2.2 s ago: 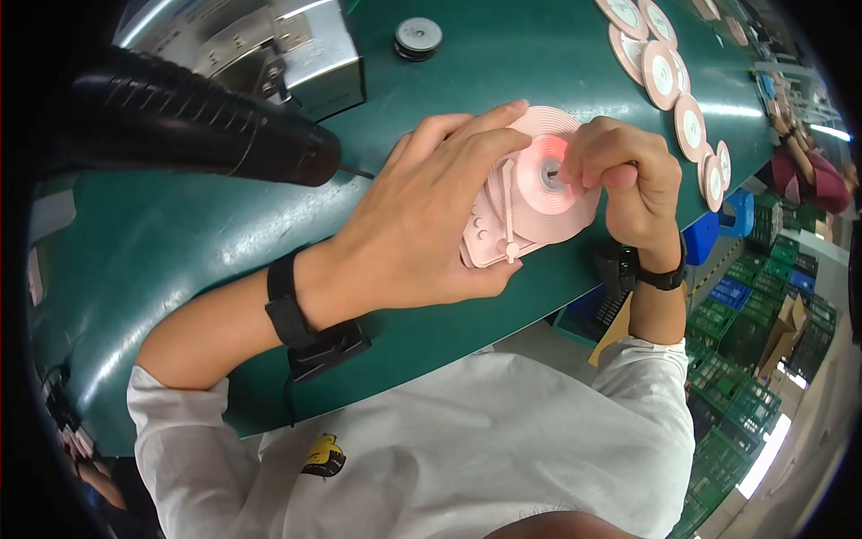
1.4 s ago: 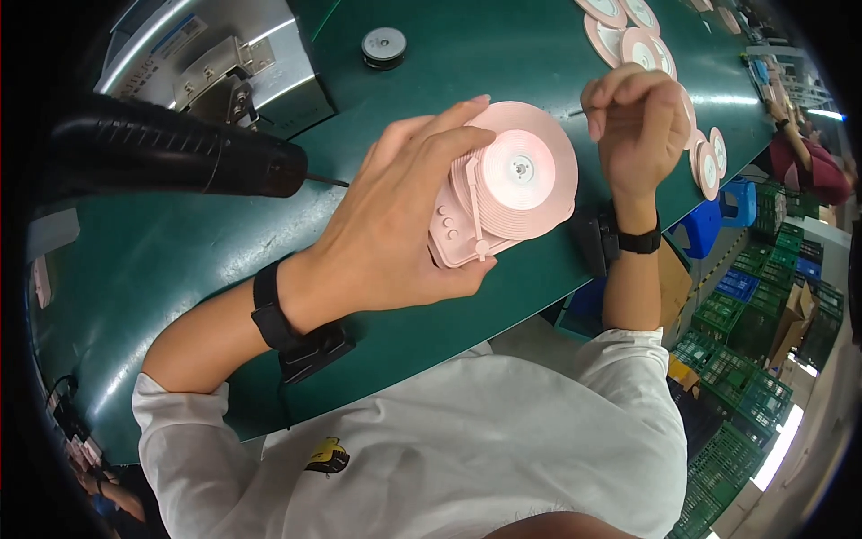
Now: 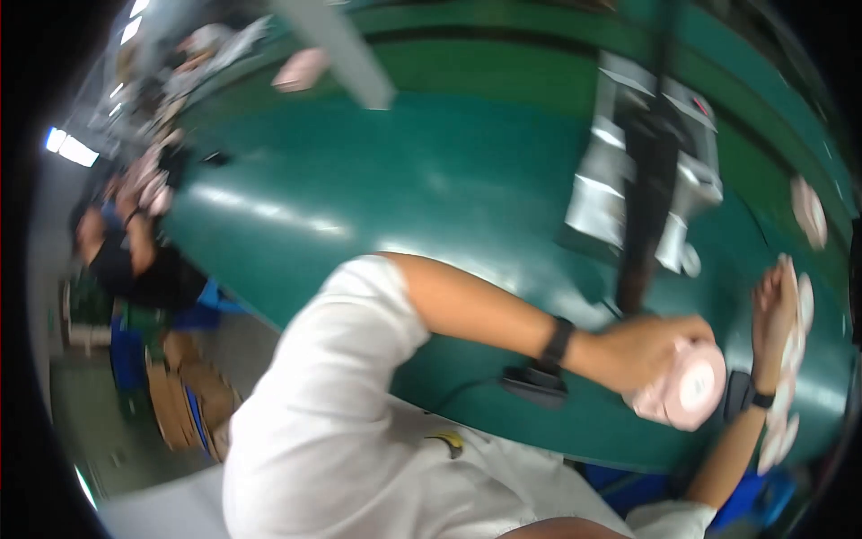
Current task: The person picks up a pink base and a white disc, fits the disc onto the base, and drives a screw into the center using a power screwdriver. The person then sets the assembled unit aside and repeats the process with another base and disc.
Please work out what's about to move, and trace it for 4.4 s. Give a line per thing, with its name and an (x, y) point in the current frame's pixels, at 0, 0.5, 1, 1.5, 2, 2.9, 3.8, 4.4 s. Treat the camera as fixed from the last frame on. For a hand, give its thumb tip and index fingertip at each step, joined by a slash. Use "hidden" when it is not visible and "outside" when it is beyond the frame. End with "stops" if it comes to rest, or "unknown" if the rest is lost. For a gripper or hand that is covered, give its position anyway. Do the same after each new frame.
pink turntable unit with disc: (680, 384) (679, 355) hidden hidden hidden hidden (673, 361) (677, 372)
left hand: (681, 359)/(706, 343) (696, 353)/(717, 329) (701, 352)/(722, 338) (705, 357)/(720, 342) (707, 358)/(720, 344) (707, 359)/(721, 342) (683, 356)/(709, 315) (615, 361)/(646, 318)
right hand: (787, 265)/(778, 279) (779, 264)/(763, 278) (770, 265)/(754, 273) (769, 268)/(754, 277) (766, 268)/(763, 262) (771, 265)/(771, 257) (756, 262)/(742, 263) (759, 260)/(738, 274)

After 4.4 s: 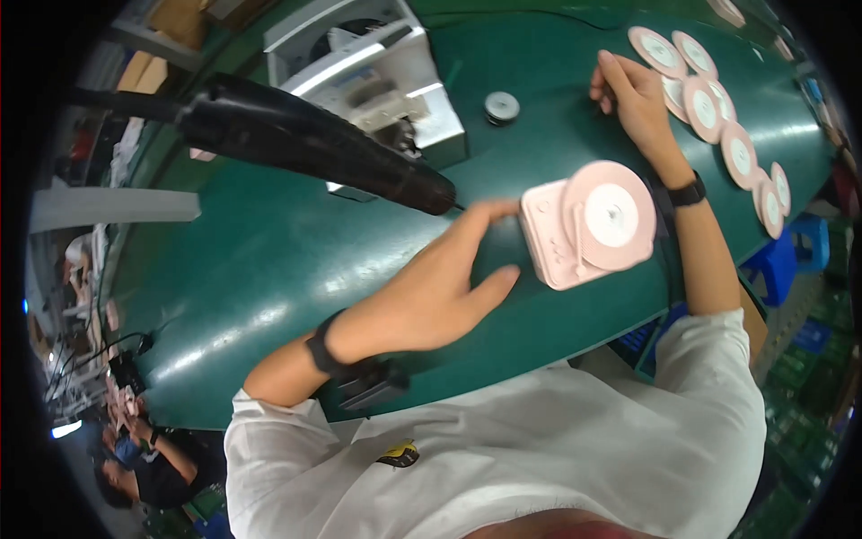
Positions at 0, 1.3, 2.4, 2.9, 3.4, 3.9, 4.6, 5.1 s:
pink turntable unit with disc: (587, 229) (587, 229) (589, 220) (597, 229) (583, 227) (583, 216) (604, 227) (617, 211)
left hand: (500, 267)/(506, 203) (521, 296)/(519, 243) (554, 270)/(551, 203) (551, 262)/(559, 199) (546, 267)/(552, 192) (549, 279)/(561, 192) (561, 272)/(589, 192) (588, 240)/(610, 127)
right hand: (603, 56)/(596, 86) (603, 52)/(595, 81) (591, 55)/(591, 87) (596, 60)/(595, 89) (684, 84)/(654, 106) (649, 201)/(637, 218) (732, 248)/(708, 251) (728, 259)/(702, 261)

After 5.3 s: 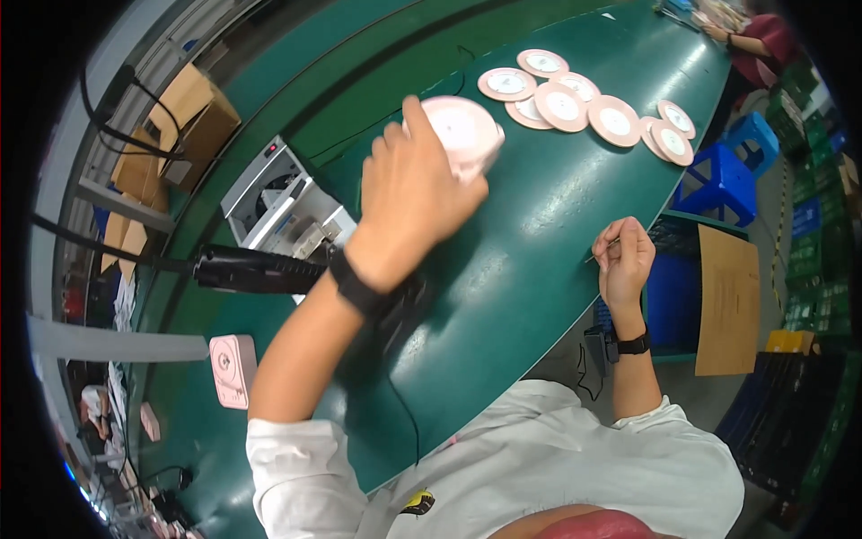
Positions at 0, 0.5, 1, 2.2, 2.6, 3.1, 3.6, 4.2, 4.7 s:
pink turntable unit with disc: (455, 139) (391, 53) outside stops
pink turntable base: (233, 371) (233, 371) (233, 371) (251, 357) (330, 402) (430, 325) (420, 339) (408, 341) (400, 346)
pink-rimmed white disc: (614, 120) (614, 120) (614, 120) (612, 119) (612, 113) (482, 263) (415, 334) (398, 337) (405, 337)
thin metal screwdriver bit: (591, 257) (584, 264) (567, 218) (388, 196) stops
left hand: (463, 180)/(414, 109) (468, 85)/(449, 46) (241, 333)/(237, 338) (269, 370)/(229, 359) (347, 431)/(295, 384) (440, 370)/(400, 312) (439, 369)/(388, 304) (425, 374)/(381, 310) (415, 371)/(369, 311)
right hand: (632, 218)/(610, 238) (619, 231)/(597, 250) (572, 220)/(568, 206) (585, 140)/(608, 115) (603, 133)/(623, 104) (516, 307)/(485, 231) (450, 365)/(405, 319) (436, 371)/(408, 315) (424, 371)/(419, 321)

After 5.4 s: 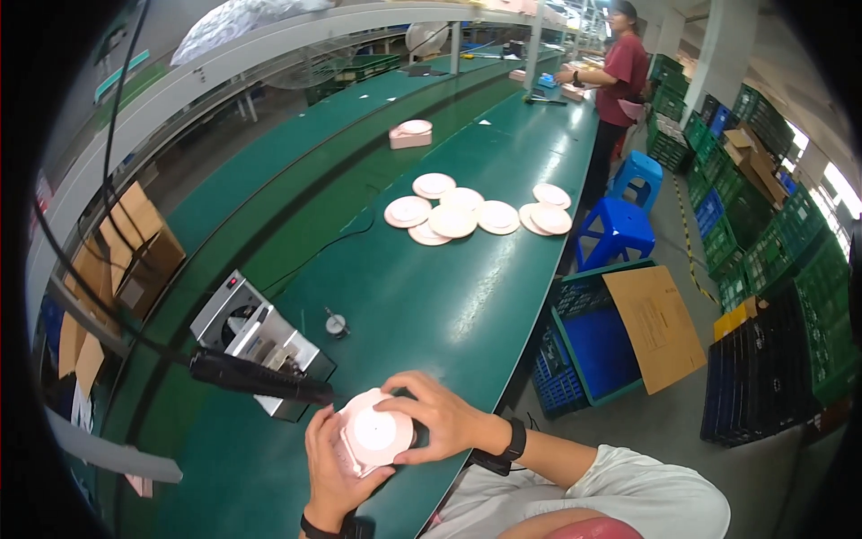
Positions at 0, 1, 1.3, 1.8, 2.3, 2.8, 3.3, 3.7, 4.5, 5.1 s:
pink turntable base: (139, 482) (139, 482) (133, 431) (145, 390) (193, 434) (268, 479) (284, 500) (270, 521) (258, 517) (264, 510)
pink-rimmed white disc: (550, 218) (550, 218) (550, 218) (550, 218) (542, 212) (538, 219) (311, 496) (302, 483) stops
left hand: (392, 468)/(335, 415) (188, 416)/(166, 421) (147, 418)/(132, 445) (176, 401)/(141, 409) (255, 471)/(208, 445) (323, 501)/(278, 461) (334, 522)/(288, 480) (335, 521)/(252, 465) (327, 519)/(256, 464) (329, 518)/(258, 464)
right hand: (400, 452)/(377, 404) (402, 440)/(398, 396) (473, 361)/(469, 328) (539, 235)/(559, 204) (541, 219)/(561, 204) (536, 216)/(551, 204) (382, 511)/(331, 458) (332, 512)/(292, 473) (330, 508)/(309, 465) (327, 512)/(298, 468)

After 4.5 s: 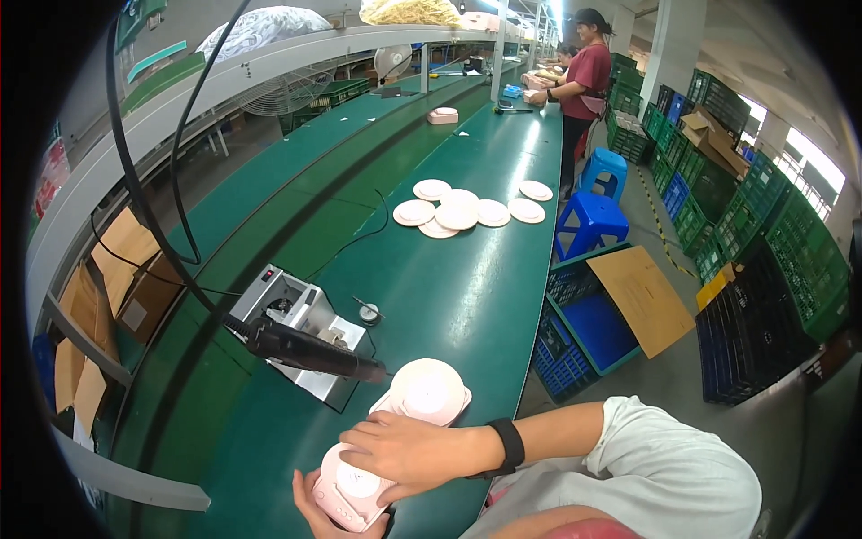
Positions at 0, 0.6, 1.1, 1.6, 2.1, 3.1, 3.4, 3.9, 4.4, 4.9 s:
pink turntable base: (350, 492) (352, 488) (354, 489) (342, 478) (339, 470) (322, 480) (317, 491) (321, 494) (325, 496) (334, 471)
pink-rimmed white disc: (357, 477) (359, 475) (355, 479) (345, 467) (341, 461) (326, 468) (318, 480) (322, 483) (325, 486) (333, 457)
black power screwdriver: (312, 352) (312, 352) (301, 354) (330, 319) (363, 304) (318, 273) (318, 354) (293, 411) (289, 415) (352, 255)
left hand: (386, 516)/(301, 470) (386, 516)/(302, 471) (384, 522)/(333, 477) (382, 518)/(331, 475) (368, 510)/(300, 477) (367, 502)/(296, 471) (367, 498)/(308, 466) unknown
right hand: (390, 500)/(362, 457) (387, 505)/(351, 463) (326, 407)/(313, 359) (334, 361)/(323, 315) (342, 348)/(345, 327) (266, 289)/(290, 297) (267, 349)/(266, 368) (242, 443)/(273, 434) (241, 444)/(267, 442) (317, 328)/(327, 309)

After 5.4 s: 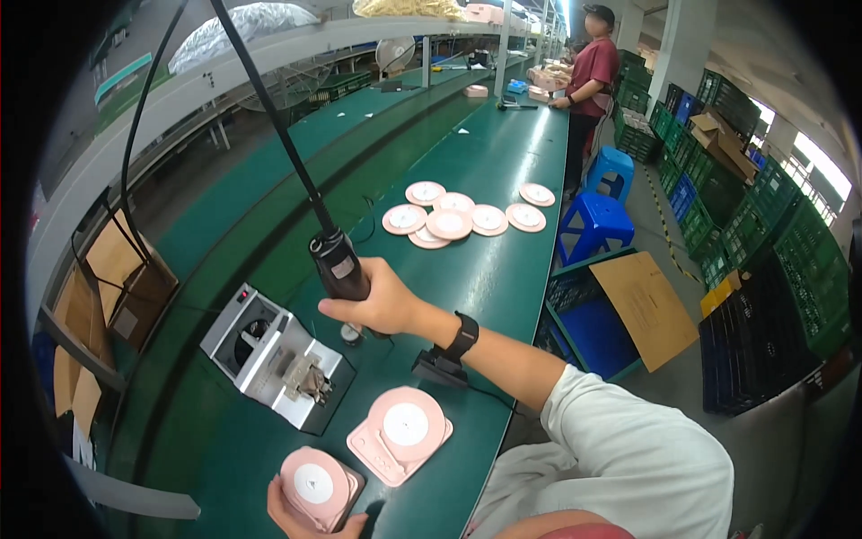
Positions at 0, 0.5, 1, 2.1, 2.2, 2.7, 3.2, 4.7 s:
pink turntable base: (399, 437) (399, 437) (401, 437) (385, 437) (387, 433) (391, 433) (394, 434) (185, 382)
pink turntable base: (319, 492) (257, 461) (194, 377) stops
pink-rimmed white disc: (405, 423) (405, 423) (402, 419) (384, 423) (386, 421) (389, 418) (393, 416) (180, 376)
pink-rimmed white disc: (314, 482) (247, 454) (189, 374) stops
black power screwdriver: (342, 272) (356, 277) (372, 251) (388, 282) (406, 300) (409, 312) (411, 322) (346, 347)
left hand: (354, 511)/(277, 482) (265, 474)/(211, 446) (398, 470)/(369, 435) (388, 478)/(344, 426) (390, 477)/(347, 425) unknown
right hand: (323, 312)/(342, 301) (341, 292)/(358, 287) (339, 291)/(354, 283) (291, 342)/(285, 354) (315, 359)/(302, 368) unknown

